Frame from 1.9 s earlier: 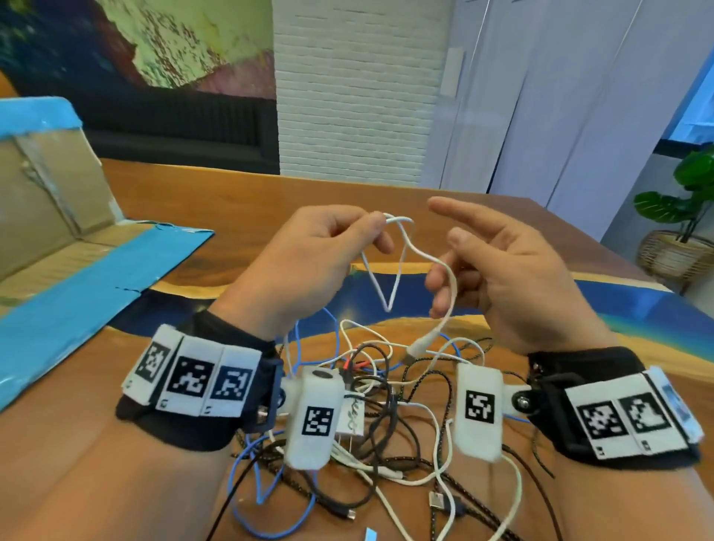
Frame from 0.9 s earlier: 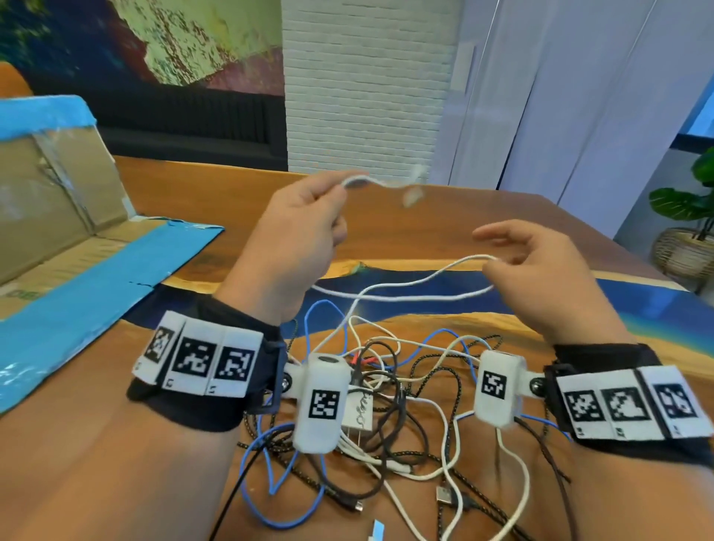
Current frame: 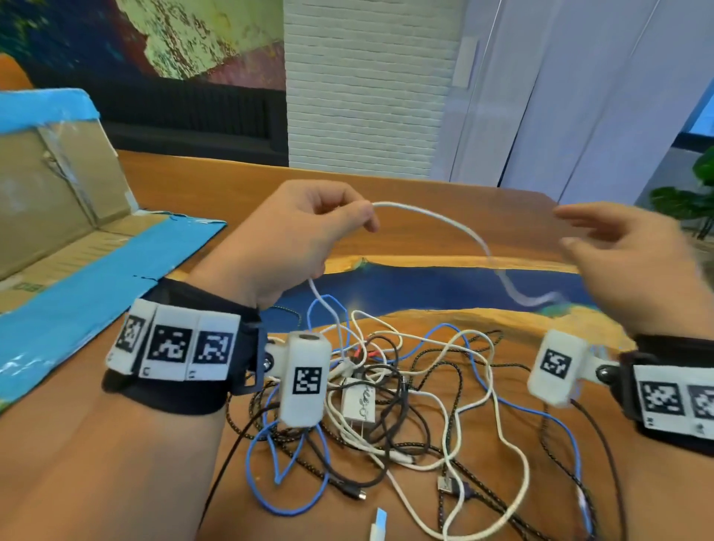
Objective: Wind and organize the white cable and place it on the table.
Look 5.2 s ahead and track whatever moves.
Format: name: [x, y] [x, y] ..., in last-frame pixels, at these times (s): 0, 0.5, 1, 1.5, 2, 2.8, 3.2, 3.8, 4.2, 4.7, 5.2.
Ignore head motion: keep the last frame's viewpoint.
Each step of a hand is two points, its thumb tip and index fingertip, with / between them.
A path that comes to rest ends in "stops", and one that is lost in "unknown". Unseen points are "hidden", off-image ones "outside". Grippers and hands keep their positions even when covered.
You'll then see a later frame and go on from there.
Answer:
white USB cable: [385, 205] [491, 210] [398, 272] [430, 195] [349, 265] [377, 237] [413, 254] [396, 224] [440, 254] [421, 238] [423, 243]
left hand: [370, 206]/[376, 234] [375, 237]/[325, 269] [420, 231]/[405, 271] [352, 164]/[380, 181] [352, 174]/[374, 155] [375, 199]/[392, 172] [411, 224]/[435, 277] [404, 228]/[416, 271] [420, 211]/[423, 252] [403, 205]/[413, 244] [407, 215]/[416, 255]
right hand: [564, 233]/[552, 208] [623, 169]/[604, 167] [410, 240]/[401, 209] [482, 223]/[468, 227] [366, 295]/[358, 317] [388, 293]/[368, 298] [484, 219]/[469, 229] [412, 272]/[392, 276] [442, 243]/[438, 232] [429, 244]/[421, 234] [420, 255]/[436, 215]

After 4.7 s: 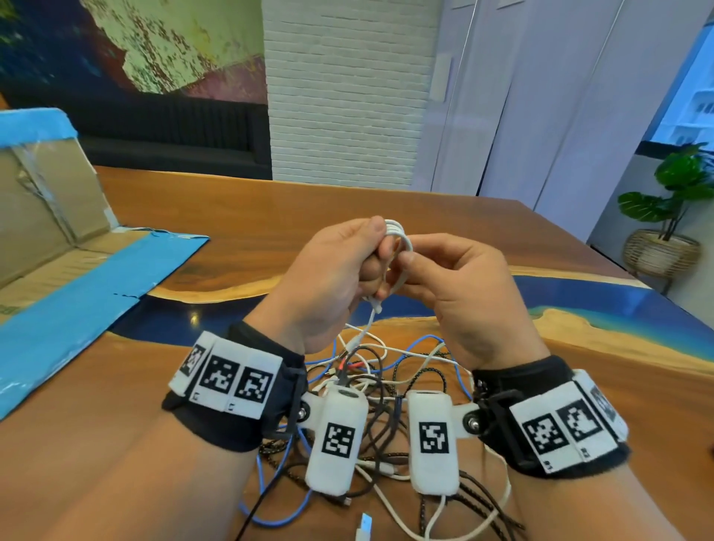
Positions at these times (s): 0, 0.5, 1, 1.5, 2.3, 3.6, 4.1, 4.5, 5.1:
white USB cable: [394, 251] [396, 255] [387, 256] [381, 240] [393, 262] [389, 206] [382, 213] [388, 221] [383, 223]
left hand: [376, 221]/[386, 257] [381, 229]/[390, 267] [365, 226]/[376, 261] [347, 201]/[360, 230] [374, 229]/[378, 259] [348, 201]/[366, 223] [349, 204]/[377, 220] [362, 208]/[393, 221] [361, 208]/[338, 203]
right hand: [402, 255]/[394, 247] [395, 266]/[408, 228] [435, 244]/[425, 229] [406, 253]/[397, 244] [391, 257]/[387, 244] [412, 250]/[413, 222] [407, 244]/[406, 222] [422, 233]/[403, 230] [411, 238]/[403, 235]

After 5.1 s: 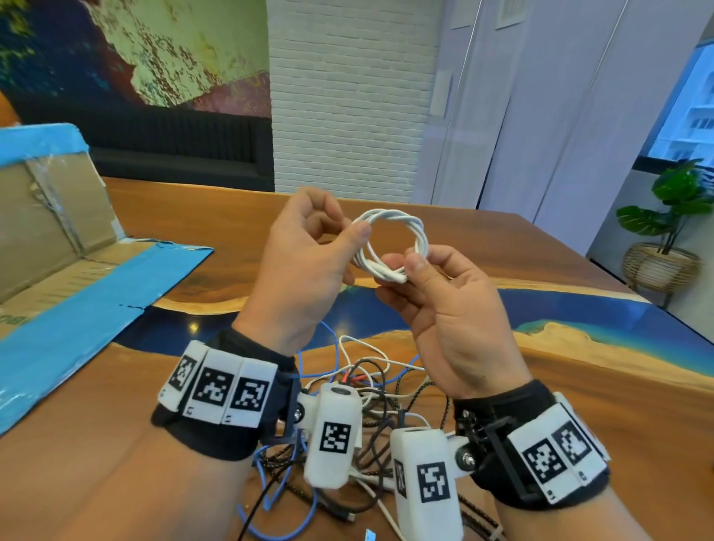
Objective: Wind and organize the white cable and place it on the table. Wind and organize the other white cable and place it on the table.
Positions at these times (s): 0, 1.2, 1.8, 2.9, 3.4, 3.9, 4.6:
white USB cable: [390, 243] [437, 242] [395, 246] hidden hidden outside hidden
off-white USB cable: [382, 513] [382, 513] [382, 513] [382, 513] [382, 513] [382, 513] [426, 308]
left hand: [367, 226]/[345, 222] [373, 239]/[370, 253] [373, 232]/[380, 219] unknown
right hand: [416, 256]/[408, 252] [457, 247]/[457, 250] [421, 254]/[419, 256] unknown

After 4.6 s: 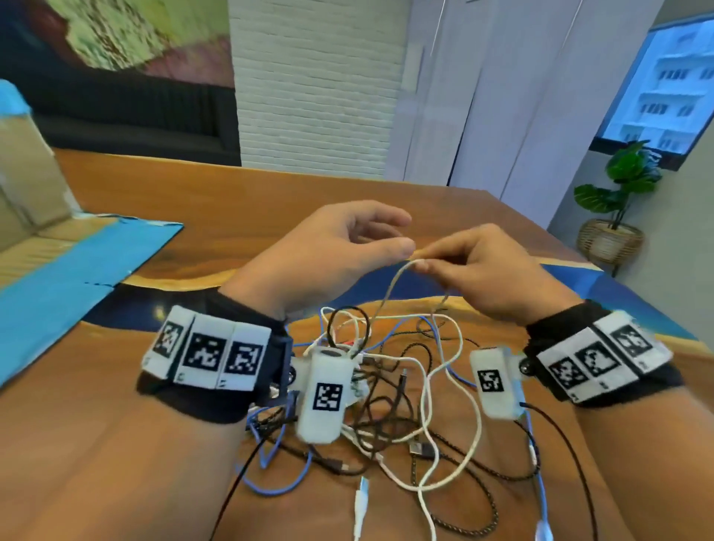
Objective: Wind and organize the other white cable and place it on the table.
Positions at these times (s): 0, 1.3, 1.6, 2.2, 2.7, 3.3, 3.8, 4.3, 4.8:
off-white USB cable: [413, 268] [386, 196] [327, 247] [389, 230] [357, 231] [356, 208] [395, 239] [361, 216] [393, 254]
left hand: [413, 249]/[413, 228] [345, 182]/[380, 192] [322, 166]/[351, 150] [379, 215]/[411, 231] [358, 232]/[373, 209] [354, 184]/[383, 172] [388, 231]/[387, 266] [359, 189]/[387, 185] [389, 231]/[397, 271]
right hand: [417, 264]/[408, 269] [416, 225]/[394, 217] [332, 299]/[317, 309] [423, 211]/[409, 217] [368, 260]/[366, 282] [386, 252]/[363, 243] [410, 232]/[406, 212] [384, 264]/[365, 257] [425, 228]/[414, 232]

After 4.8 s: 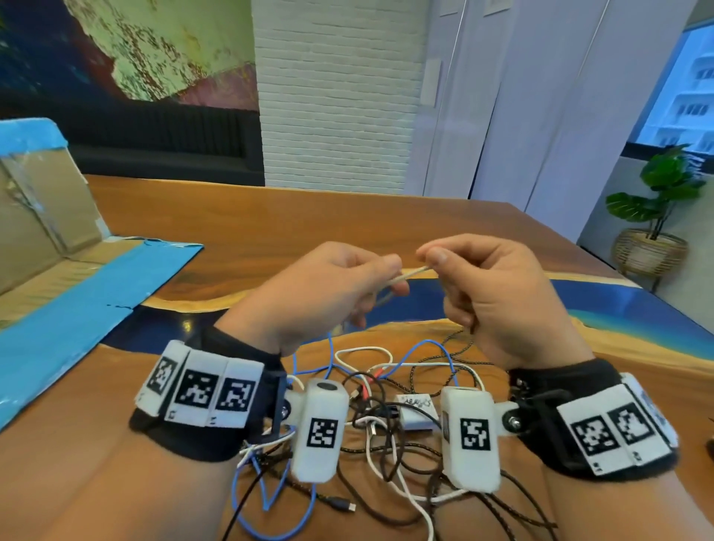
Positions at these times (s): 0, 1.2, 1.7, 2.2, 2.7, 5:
off-white USB cable: [402, 279] [383, 272] [391, 271] [381, 259] [394, 281] hidden
left hand: [394, 257]/[404, 299] [375, 228]/[385, 284] [382, 239]/[383, 287] [369, 220]/[370, 266] [391, 261]/[394, 273] unknown
right hand: [432, 254]/[420, 258] [402, 258]/[393, 246] [374, 298]/[383, 243] [391, 271]/[398, 241] [464, 244]/[457, 215] unknown

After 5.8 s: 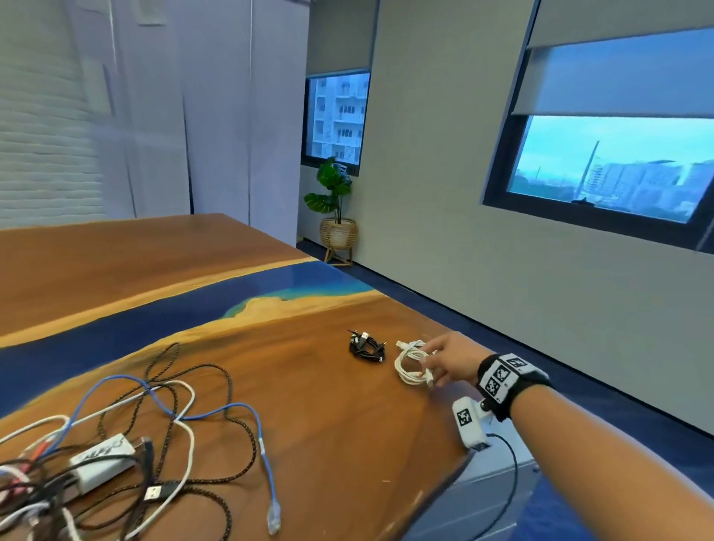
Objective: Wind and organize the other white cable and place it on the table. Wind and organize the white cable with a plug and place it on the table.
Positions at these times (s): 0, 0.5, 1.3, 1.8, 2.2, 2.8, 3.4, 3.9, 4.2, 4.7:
white cable with plug: [67, 519] [67, 519] [110, 439] [59, 353] outside outside outside [2, 361] outside outside

